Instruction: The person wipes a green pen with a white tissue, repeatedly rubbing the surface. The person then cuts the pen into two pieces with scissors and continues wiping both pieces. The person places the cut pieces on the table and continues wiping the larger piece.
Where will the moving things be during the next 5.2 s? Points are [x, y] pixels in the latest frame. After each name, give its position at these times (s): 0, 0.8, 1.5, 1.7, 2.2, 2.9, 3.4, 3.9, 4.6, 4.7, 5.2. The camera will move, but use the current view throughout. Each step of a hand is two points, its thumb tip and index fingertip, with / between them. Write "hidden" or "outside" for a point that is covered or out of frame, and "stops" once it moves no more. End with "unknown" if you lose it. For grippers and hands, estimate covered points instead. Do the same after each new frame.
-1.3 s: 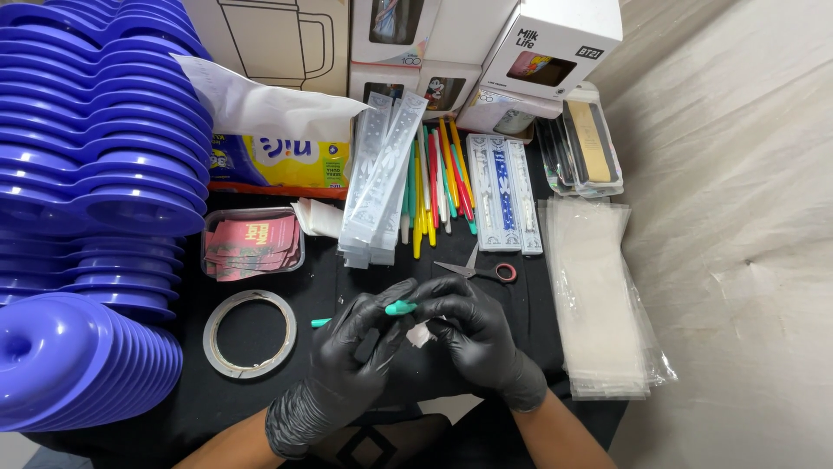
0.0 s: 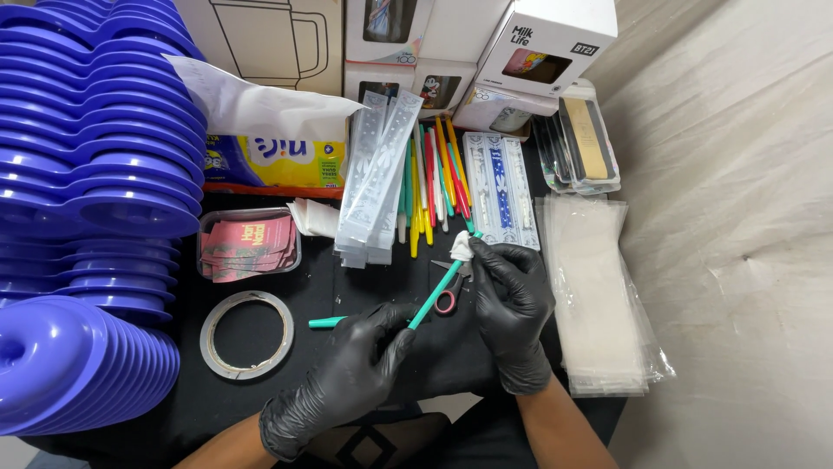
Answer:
green pen: [444, 283] [437, 265] [434, 266] [426, 256] [437, 267] [436, 268] [436, 270] [436, 273] stops
crumpled white tissue: [462, 248] [448, 283] [415, 284] [414, 308] [428, 270] [459, 262] [432, 275] [444, 301] [447, 260] [433, 272] [490, 255]
left hand: [411, 332]/[425, 315] [399, 317]/[418, 284] [399, 317]/[415, 287] [394, 314]/[407, 267] [400, 319]/[419, 287] [398, 324]/[416, 274] [402, 326]/[422, 277] [398, 325]/[418, 280] [401, 333]/[425, 291] [400, 330]/[421, 289] [399, 320]/[422, 286]
right hand: [476, 253]/[479, 240] [452, 289]/[462, 269] [424, 290]/[422, 274] [426, 302]/[419, 294] [444, 280]/[443, 266] [477, 267]/[478, 252] [438, 280]/[445, 269] [459, 296]/[449, 290] [461, 270]/[460, 250] [448, 282]/[445, 264] [498, 261]/[500, 243]

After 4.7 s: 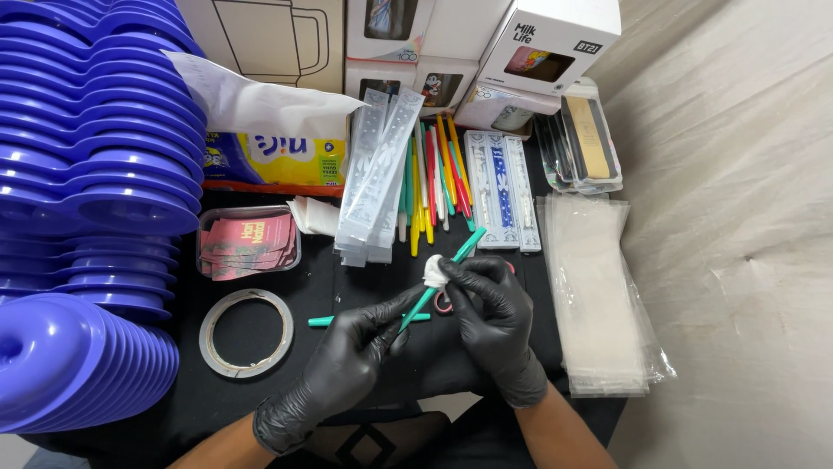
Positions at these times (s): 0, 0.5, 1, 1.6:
crumpled white tissue: [435, 271] [491, 254] [458, 257] [417, 332]
right hand: [449, 281]/[447, 262] [500, 260]/[501, 242] [469, 268]/[464, 253] [427, 329]/[415, 327]

